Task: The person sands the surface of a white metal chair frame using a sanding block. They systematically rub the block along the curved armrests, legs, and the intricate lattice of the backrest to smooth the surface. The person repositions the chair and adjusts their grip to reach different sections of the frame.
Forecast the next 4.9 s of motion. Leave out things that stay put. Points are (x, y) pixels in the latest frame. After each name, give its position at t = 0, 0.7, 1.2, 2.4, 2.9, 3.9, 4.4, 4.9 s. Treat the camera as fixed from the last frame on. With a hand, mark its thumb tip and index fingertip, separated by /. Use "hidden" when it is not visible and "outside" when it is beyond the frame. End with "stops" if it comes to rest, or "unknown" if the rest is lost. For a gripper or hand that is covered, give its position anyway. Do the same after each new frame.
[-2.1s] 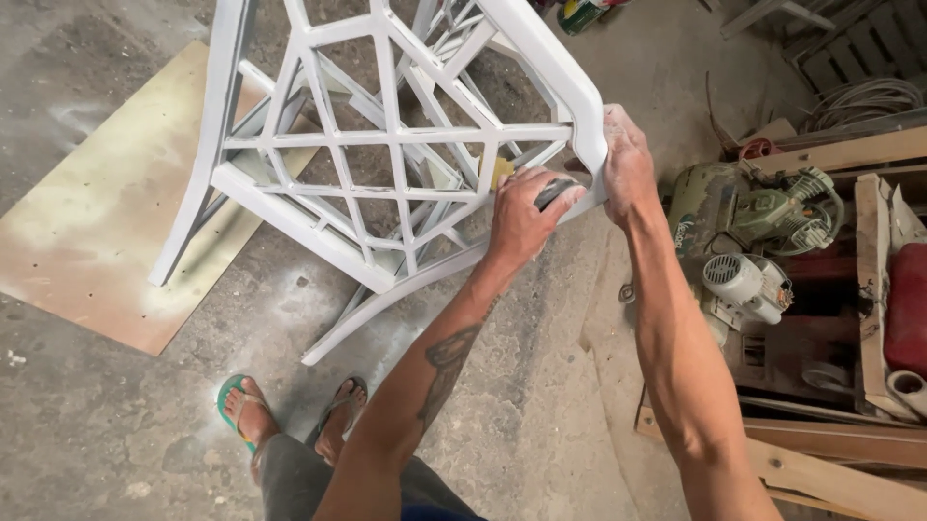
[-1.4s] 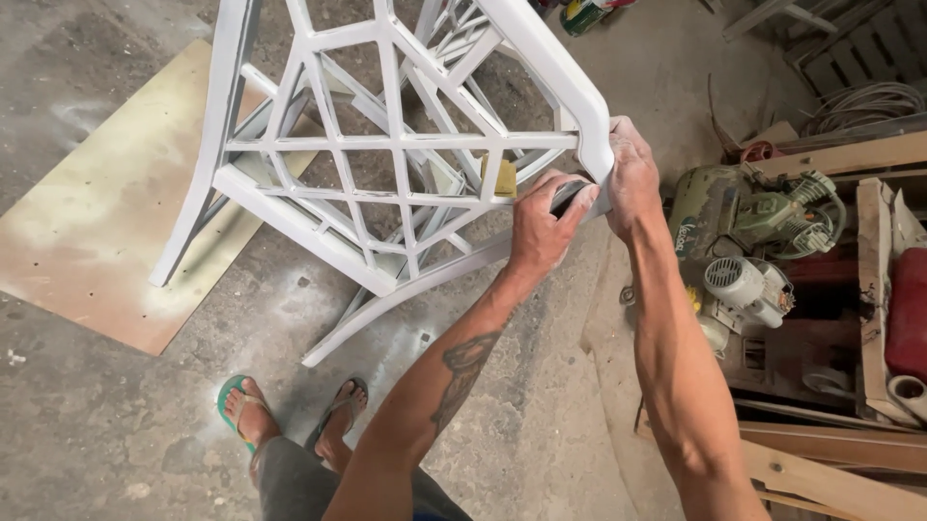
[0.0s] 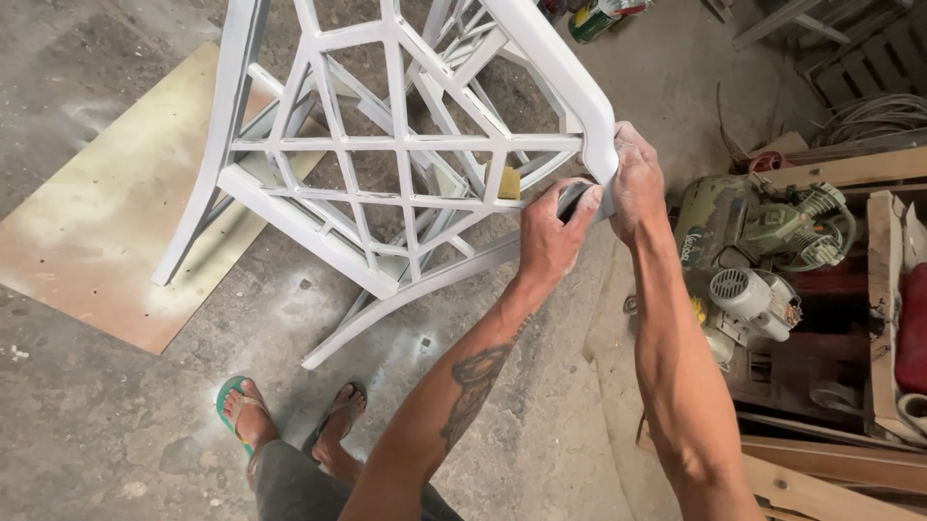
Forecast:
dark gray sanding block: (571, 198) (559, 212) (564, 209) (553, 215) (555, 185) (624, 298) (593, 261) (601, 247)
left hand: (600, 192)/(594, 192) (582, 210)/(582, 198) (586, 204)/(587, 196) (581, 210)/(580, 207) (593, 181)/(587, 170) (643, 88)/(591, 89) (620, 93)/(578, 127) (628, 89)/(586, 123)
right hand: (609, 150)/(590, 149) (602, 156)/(582, 155) (607, 161)/(586, 158) (601, 168)/(580, 160) (605, 166)/(581, 149) (617, 280)/(614, 279) (586, 243)/(588, 269) (592, 227)/(609, 261)

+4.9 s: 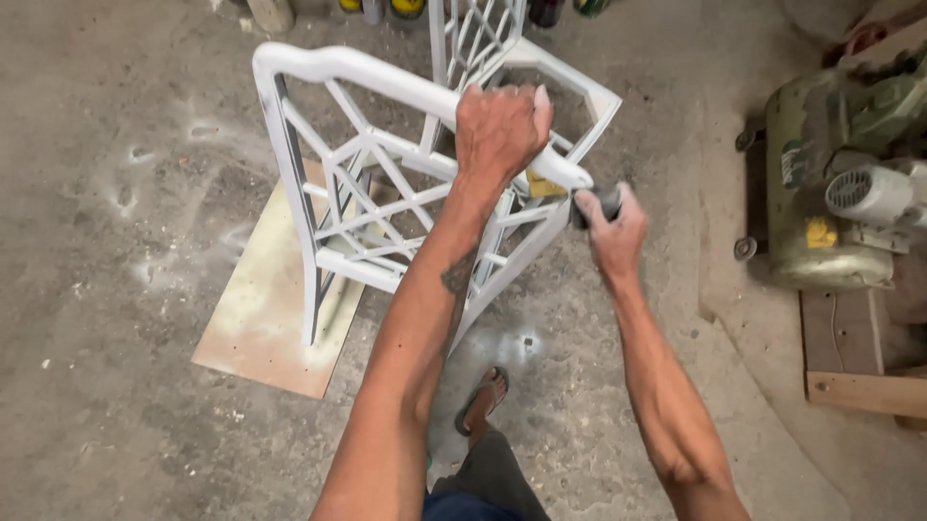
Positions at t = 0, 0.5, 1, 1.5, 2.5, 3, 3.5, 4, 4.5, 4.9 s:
white lattice-back chair frame: (410, 207) (406, 206) (405, 208) (402, 202) (400, 202) (404, 209) (404, 207) (397, 208) (398, 213) (384, 215)
dark gray sanding block: (597, 207) (585, 226) (595, 200) (578, 249) (589, 199) (583, 195) (585, 203) (576, 193) (588, 191) (572, 185)
left hand: (542, 88)/(529, 121) (542, 99)/(525, 121) (543, 105)/(525, 124) (545, 100)/(525, 127) (546, 108)/(528, 123) (543, 116)/(523, 127) (546, 114)/(523, 126) (541, 112)/(524, 133) (456, 71)/(439, 118) (455, 76)/(443, 120)
right hand: (582, 193)/(608, 216) (574, 214)/(596, 220) (576, 194)/(587, 187) (566, 243)/(574, 239) (573, 189)/(585, 195) (564, 186)/(576, 192) (567, 194)/(575, 190) (551, 193)/(569, 180) (563, 200)/(586, 175) (548, 196)/(576, 180)

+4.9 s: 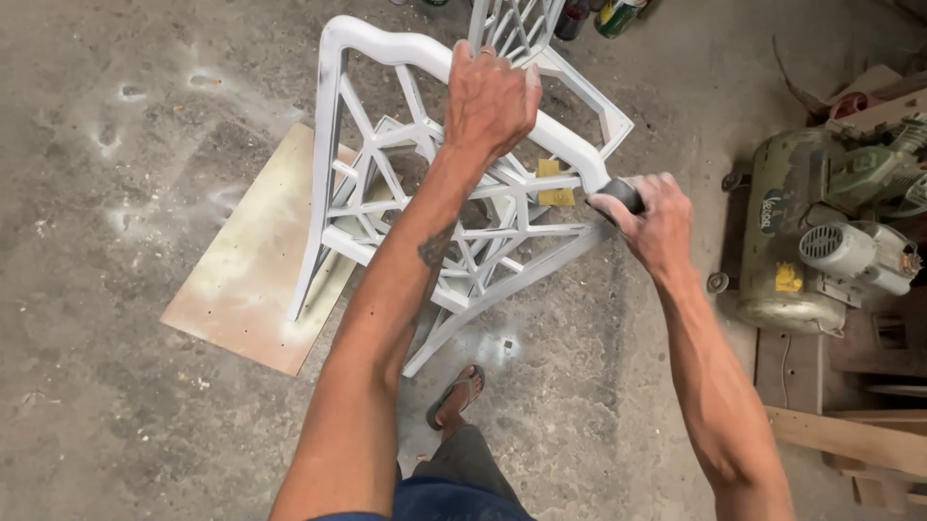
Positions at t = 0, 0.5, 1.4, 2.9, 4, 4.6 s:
white lattice-back chair frame: (435, 197) (430, 198) (448, 190) (496, 207) (491, 213) (485, 204)
dark gray sanding block: (618, 197) (610, 184) (599, 250) (617, 231) (611, 239) (605, 237)
left hand: (535, 72)/(511, 113) (536, 74)/(511, 115) (531, 66)/(511, 103) (526, 68)/(498, 87) (521, 74)/(494, 95) (525, 67)/(499, 86)
right hand: (594, 204)/(621, 193) (584, 191)/(610, 182) (584, 241)/(600, 264) (596, 217)/(601, 230) (590, 222)/(593, 243) (593, 220)/(595, 241)

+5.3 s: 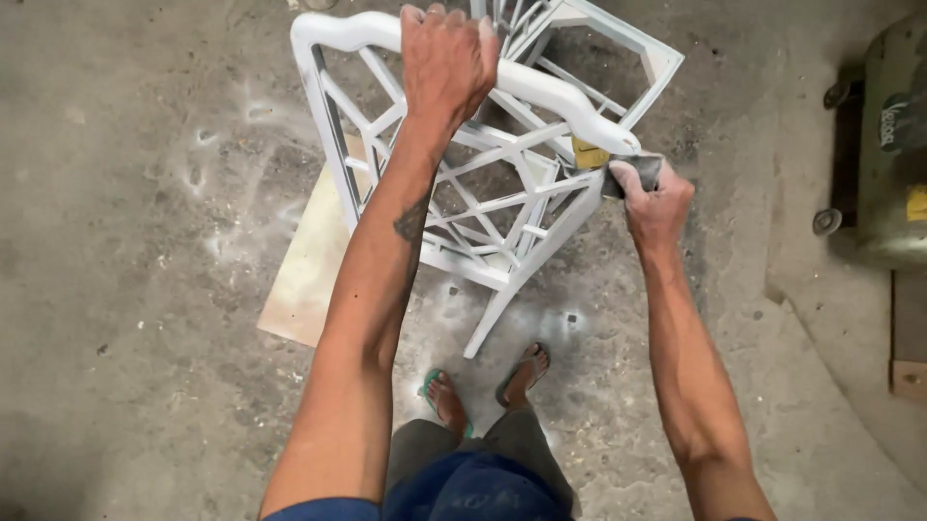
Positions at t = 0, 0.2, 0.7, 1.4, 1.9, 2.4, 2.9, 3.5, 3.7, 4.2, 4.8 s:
white lattice-back chair frame: (446, 181) (441, 176) (422, 201) (433, 180) (432, 184) (433, 177) (432, 176) (441, 173) (443, 173) (445, 174) (469, 170)
dark gray sanding block: (633, 175) (566, 273) (547, 82) (547, 214) (560, 198) (558, 193) (563, 192) (553, 199) (561, 189) (521, 219) (537, 58)
left hand: (484, 26)/(472, 65) (504, 17)/(477, 28) (540, 70)/(537, 65) (561, 205)/(540, 189) (580, 195)/(559, 188) (580, 184)/(563, 186) (583, 180)/(562, 185) (578, 186)/(558, 193) (587, 176)/(567, 184) (534, 207)/(529, 210) (515, 27)/(503, 41)
right hand: (621, 163)/(632, 179) (554, 266)/(586, 290) (573, 72)/(578, 86) (589, 80)/(582, 145) (597, 83)/(580, 151) (597, 83)/(578, 147) (600, 82)/(580, 132) (609, 84)/(591, 140) (609, 85)/(600, 143) (611, 83)/(611, 140) (622, 89)/(619, 125)

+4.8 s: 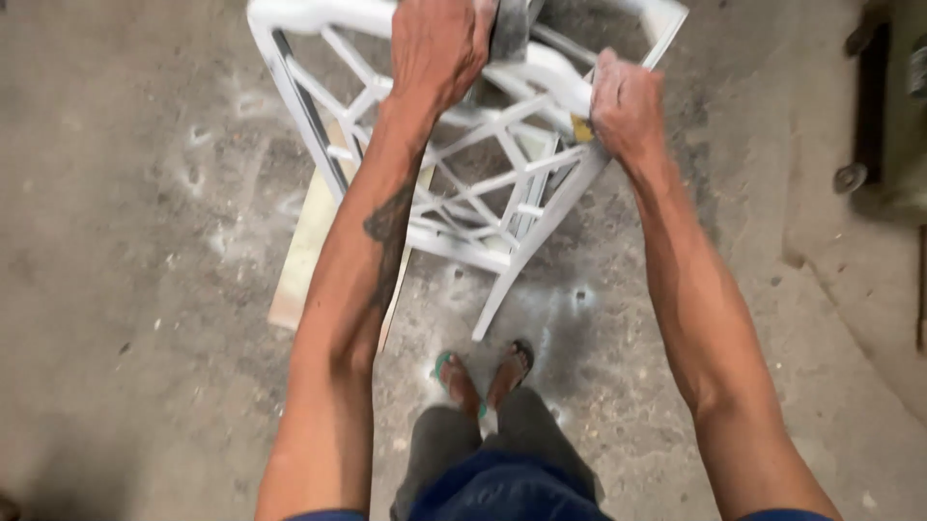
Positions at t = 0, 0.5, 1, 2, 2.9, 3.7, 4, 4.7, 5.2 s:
white lattice-back chair frame: (446, 156) (463, 187) (475, 165) (462, 150) (477, 150) (474, 146) (479, 140) (481, 136) (478, 149)
dark gray sanding block: (510, 29) (533, 50) outside (594, 169) (605, 139) (599, 163) (608, 138) (619, 130) (621, 132)
left hand: outside/(472, 12) (506, 22)/(478, 36) outside (536, 18)/(496, 46) (524, 35)/(479, 53) (522, 42)/(487, 51) (535, 35)/(499, 47) (542, 33)/(503, 50) (533, 42)/(486, 65)
right hand: (608, 57)/(606, 97) (634, 62)/(617, 96) (503, 10)/outside (582, 155)/(607, 159) (613, 131)/(614, 130) (603, 146)/(601, 144) (619, 125)/(617, 123) (621, 116)/(626, 123) (631, 108)/(630, 116)

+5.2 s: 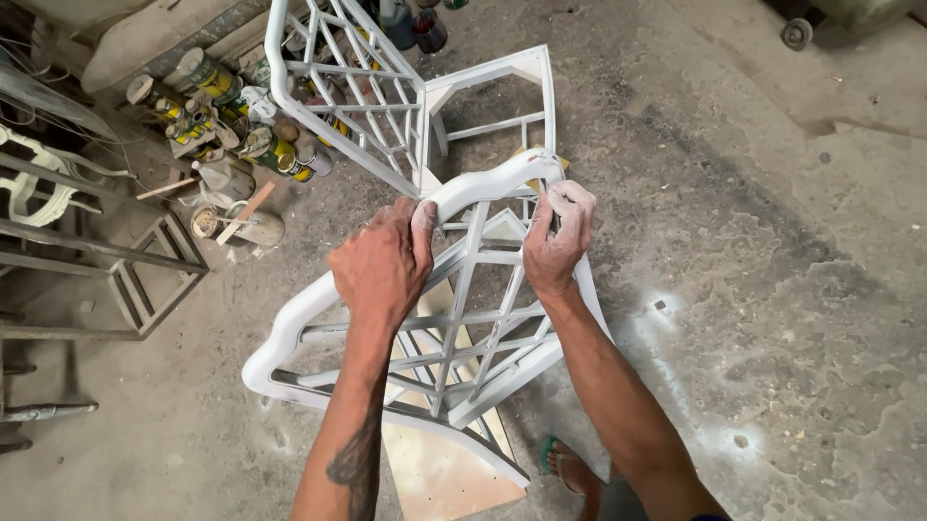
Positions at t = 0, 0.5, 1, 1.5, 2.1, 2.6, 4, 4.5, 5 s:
white lattice-back chair frame: (449, 316) (447, 313) (449, 318) (449, 320) (441, 318) (432, 320) (417, 331) (412, 319) (429, 319)
dark gray sanding block: (553, 211) (537, 219) (539, 206) (535, 210) (517, 221) (504, 221) (517, 220) (535, 224) (471, 228)
left hand: (428, 209)/(410, 244) (436, 209)/(416, 230) (431, 215)/(415, 234) (434, 215)/(418, 235) (441, 212)/(426, 235) (440, 212)/(427, 228) (427, 214)/(419, 224) (421, 208)/(412, 205) (418, 219)/(412, 206)
right hand: (545, 189)/(550, 195) (528, 203)/(534, 204) (550, 192)/(553, 194) (551, 189)/(553, 195) (497, 218)/(512, 206) (492, 211)/(495, 210) (502, 210)/(502, 211) (525, 207)/(537, 203) (491, 192)/(486, 201)

